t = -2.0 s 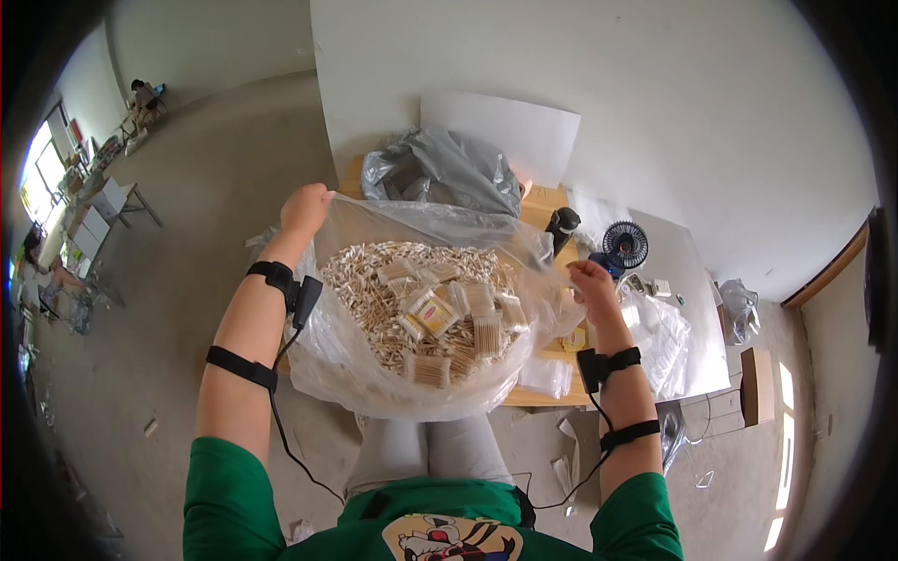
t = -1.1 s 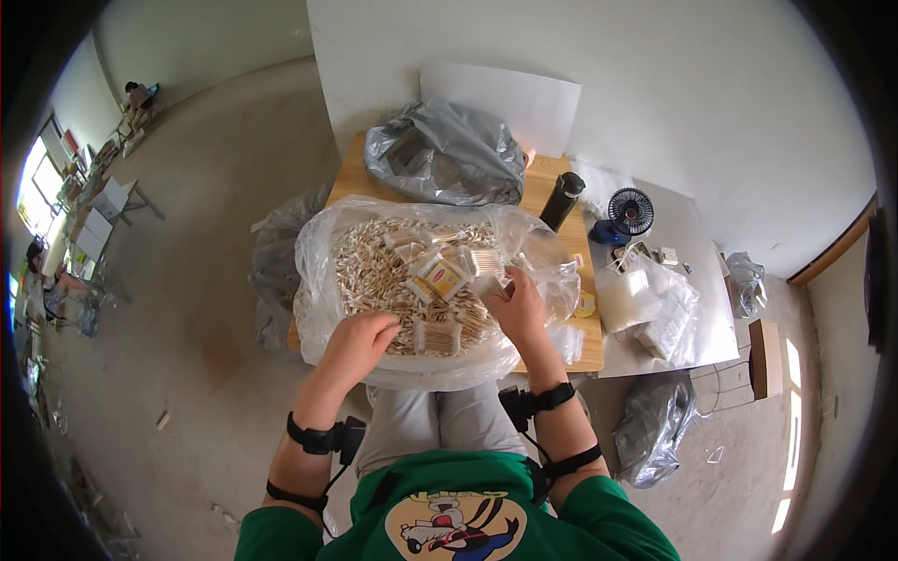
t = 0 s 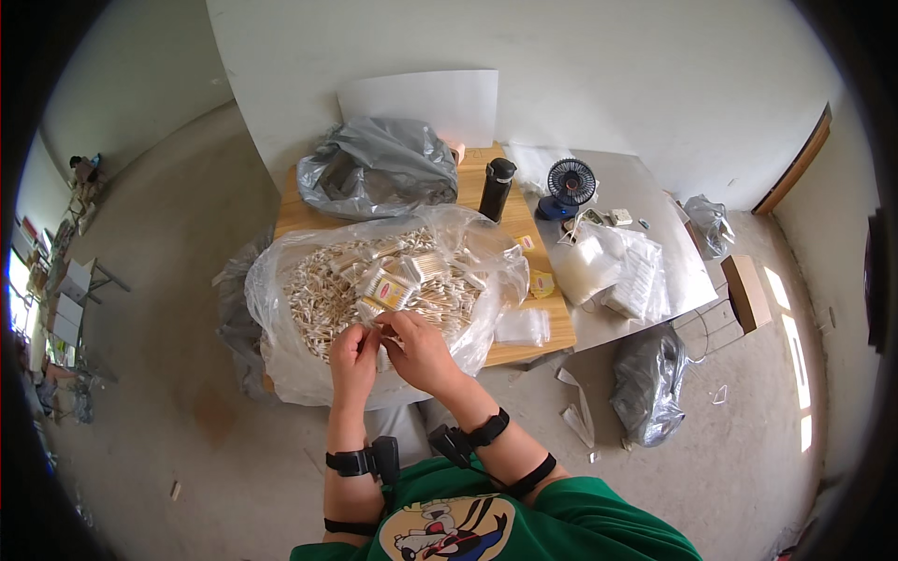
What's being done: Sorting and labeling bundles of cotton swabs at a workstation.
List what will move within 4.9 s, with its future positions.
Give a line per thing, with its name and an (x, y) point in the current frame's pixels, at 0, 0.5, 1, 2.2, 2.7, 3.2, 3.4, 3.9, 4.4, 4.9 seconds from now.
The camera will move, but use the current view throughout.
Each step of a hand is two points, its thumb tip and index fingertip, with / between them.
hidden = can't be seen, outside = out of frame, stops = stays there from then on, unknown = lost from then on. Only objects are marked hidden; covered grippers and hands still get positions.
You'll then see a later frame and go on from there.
small clear swab packet: (380, 337) (392, 332) (399, 330) (390, 316) (386, 316) (362, 293) (371, 305) (386, 321) (389, 319) (354, 321)
left hand: (377, 331)/(372, 340) (393, 333)/(385, 339) (388, 339)/(382, 342) (386, 316)/(375, 312) (380, 311)/(369, 311) (346, 299)/(344, 305) (349, 302)/(354, 312) (366, 309)/(362, 328) (370, 305)/(366, 320) (334, 307)/(330, 320)
right hand: (389, 339)/(382, 322) (403, 335)/(402, 319) (416, 323)/(417, 309) (396, 308)/(398, 298) (390, 301)/(393, 298) (392, 288)/(389, 277) (400, 283)/(390, 286) (401, 294)/(400, 305) (406, 288)/(402, 303) (433, 277)/(437, 279)

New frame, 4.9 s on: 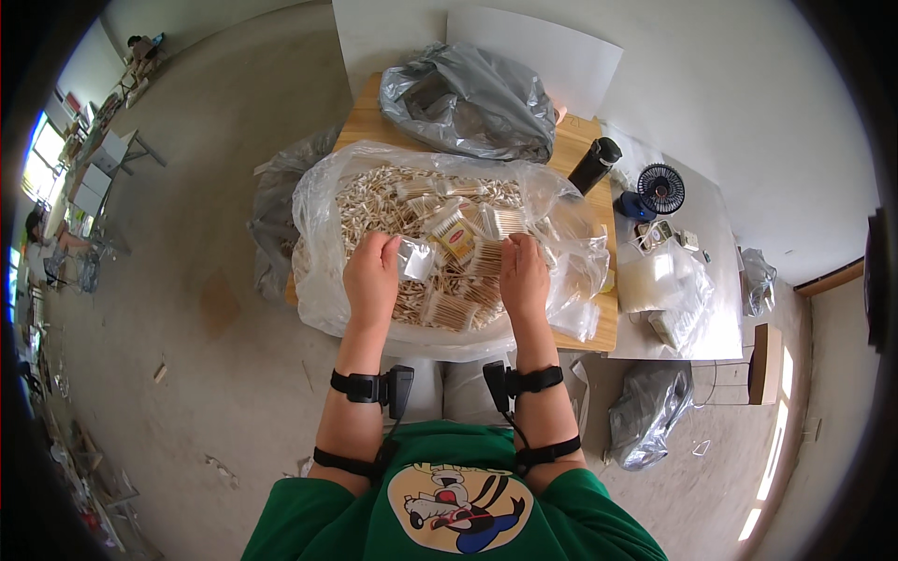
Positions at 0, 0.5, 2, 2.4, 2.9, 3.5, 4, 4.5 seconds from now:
small clear swab packet: (414, 259) (434, 264) (577, 311) stops
small clear swab packet: (449, 311) (449, 311) (449, 311) (449, 311) (449, 311) (447, 309) (466, 282) (462, 283)
left hand: (396, 237)/(386, 250) (413, 236)/(404, 239) (559, 298)/(556, 300) (568, 334)/(573, 314) (447, 298)/(444, 281) (440, 317)/(442, 300) (451, 283)/(438, 275) (441, 280)/(443, 289)
right hand: (513, 239)/(514, 241) (461, 265)/(454, 254) (586, 305)/(588, 298) (549, 321)/(557, 300) (555, 313)/(565, 291) (553, 312)/(563, 292) (489, 278)/(497, 251) (489, 259)/(502, 243)

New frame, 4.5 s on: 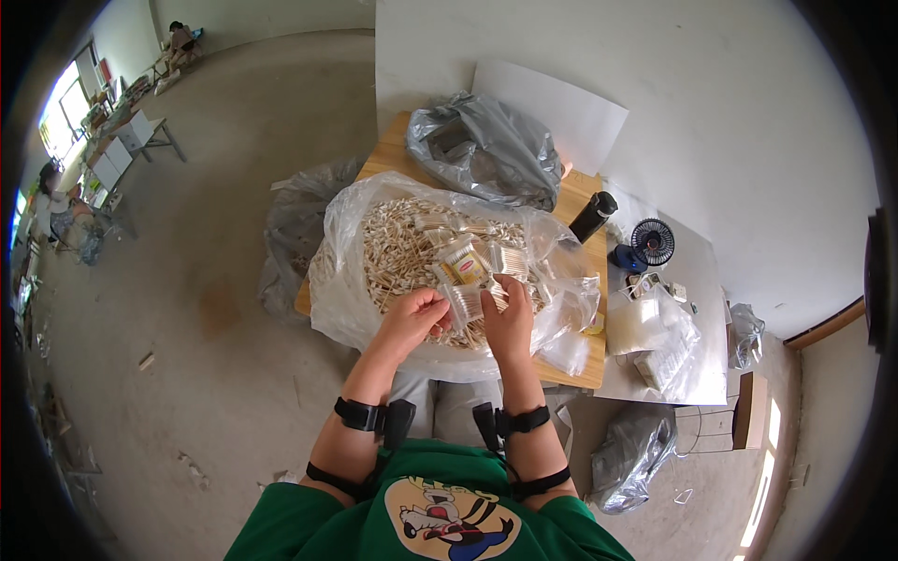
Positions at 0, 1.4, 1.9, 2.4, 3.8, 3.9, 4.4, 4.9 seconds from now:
small clear swab packet: (467, 303) (472, 319) (465, 298) (452, 316) (447, 316) (451, 317) (404, 301) (392, 297)
small yellow label card: hidden hidden (457, 299) hidden (447, 316) (450, 315) (463, 316) hidden
left hand: (448, 301)/(449, 310) (463, 323)/(457, 321) (441, 292)/(436, 289) (446, 306)/(437, 303) (432, 287)/(424, 297) (444, 292)/(431, 301) (390, 275)/(377, 292) (376, 272)/(365, 290)
right hand: (492, 288)/(504, 274) (483, 313)/(482, 302) (491, 306)/(495, 291) (464, 302)/(467, 301) (471, 301)/(464, 311) (474, 299)/(466, 311) (483, 297)/(484, 308) (441, 340)/(447, 334)

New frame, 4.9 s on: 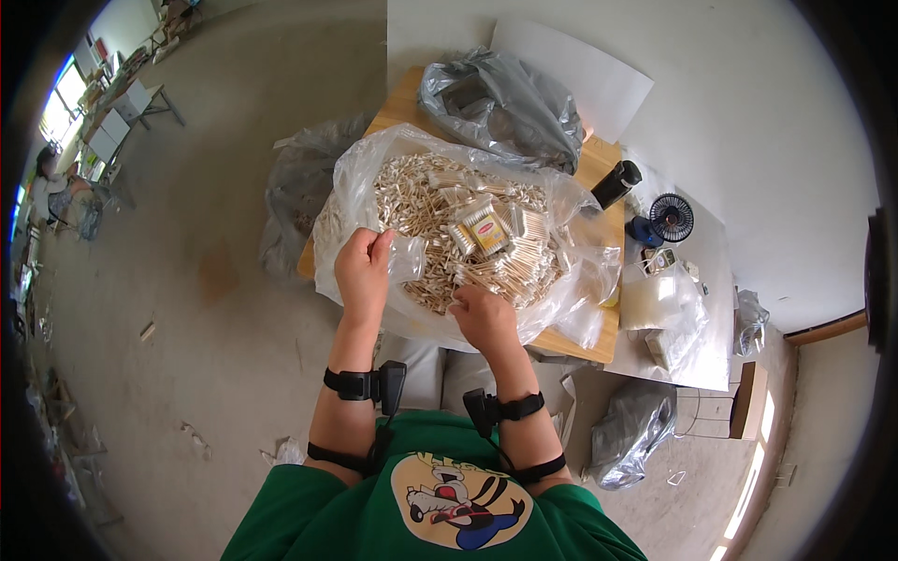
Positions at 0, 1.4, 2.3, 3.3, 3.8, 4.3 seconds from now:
small clear swab packet: (406, 259) (595, 331) (578, 324) stops
small clear swab packet: (485, 231) (485, 231) (485, 231) (487, 232) (475, 236) (492, 262)
small yellow label card: hidden (641, 376) (597, 292) hidden hidden hidden
left hand: (389, 232)/(377, 251) (590, 323)/(590, 315) (580, 337)/(582, 310) (485, 233)/(476, 203) (459, 227)/(458, 227) (482, 255)/(477, 263)
right hand: (455, 306)/(462, 300) (649, 380)/(647, 387) (600, 292)/(605, 295) (598, 338)/(597, 336) (521, 264)/(522, 259) (488, 266)/(488, 253)

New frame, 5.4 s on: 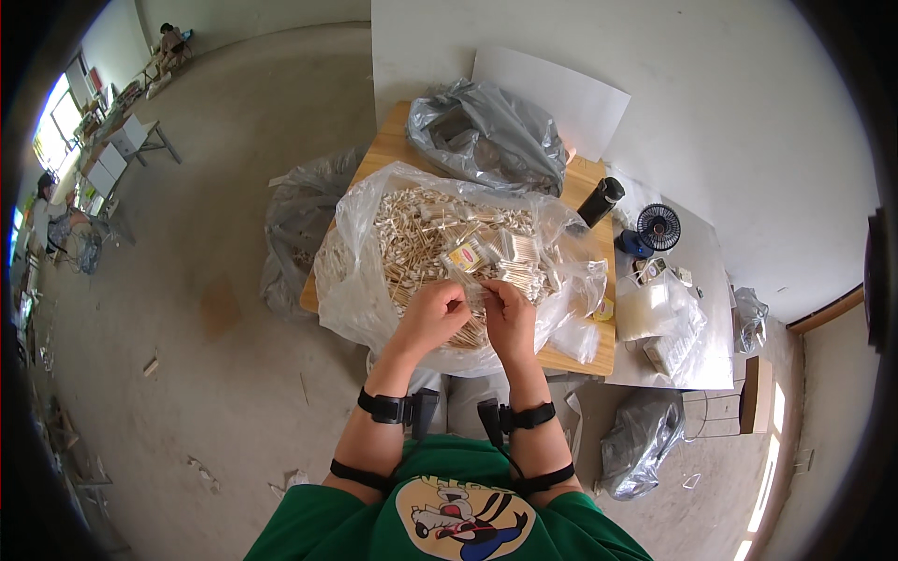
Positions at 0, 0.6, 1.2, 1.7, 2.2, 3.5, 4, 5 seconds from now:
small clear swab packet: (474, 295) (474, 271) (476, 287) (458, 295) (456, 280) (406, 269) (381, 265) (591, 354)
small yellow label card: hidden hidden hidden hidden hidden hidden (425, 274) (642, 365)
left hand: (462, 303)/(456, 304) (458, 283)/(448, 273) (466, 273)/(464, 276) (440, 264)/(442, 271) (437, 262)/(432, 270) (380, 250)/(378, 262) (352, 249)/(352, 263) (570, 340)/(572, 338)
right hand: (487, 293)/(486, 281) (501, 281)/(503, 265) (498, 269)/(493, 280) (475, 276)/(475, 279) (482, 274)/(478, 272) (482, 273)/(482, 273) (448, 283)/(441, 269) (636, 371)/(633, 370)

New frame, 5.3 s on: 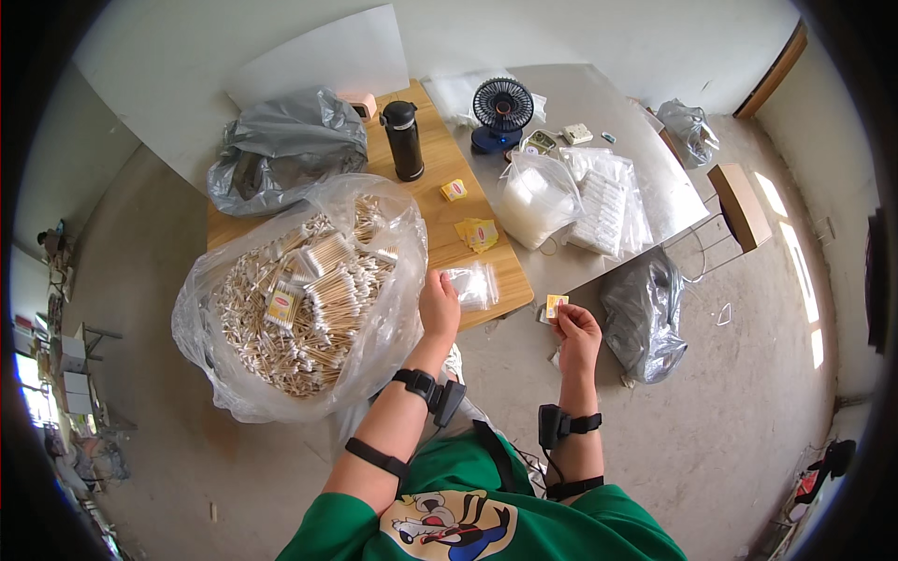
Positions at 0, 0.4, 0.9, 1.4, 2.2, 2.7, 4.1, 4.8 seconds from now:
small clear swab packet with yellow label: (283, 304) (283, 304) (283, 304) (283, 304) (276, 303) (280, 325) (302, 342) (287, 334)
small yellow label card: (557, 304) (509, 268) (471, 233) (470, 241) stops
left hand: (447, 274)/(444, 278) (469, 286)/(457, 263) (481, 292)/(465, 267) (516, 296)/(509, 270) (288, 314)/(279, 302) (299, 319)/(289, 311) (313, 346)/(308, 350) (297, 333)/(286, 327)
right hand: (562, 308)/(562, 308) (514, 271)/(512, 272) (480, 236)/(482, 234) (544, 287)/(545, 281) (342, 294)/(338, 281) (329, 295)/(327, 296) (327, 326)/(318, 320) (309, 315)/(304, 301)

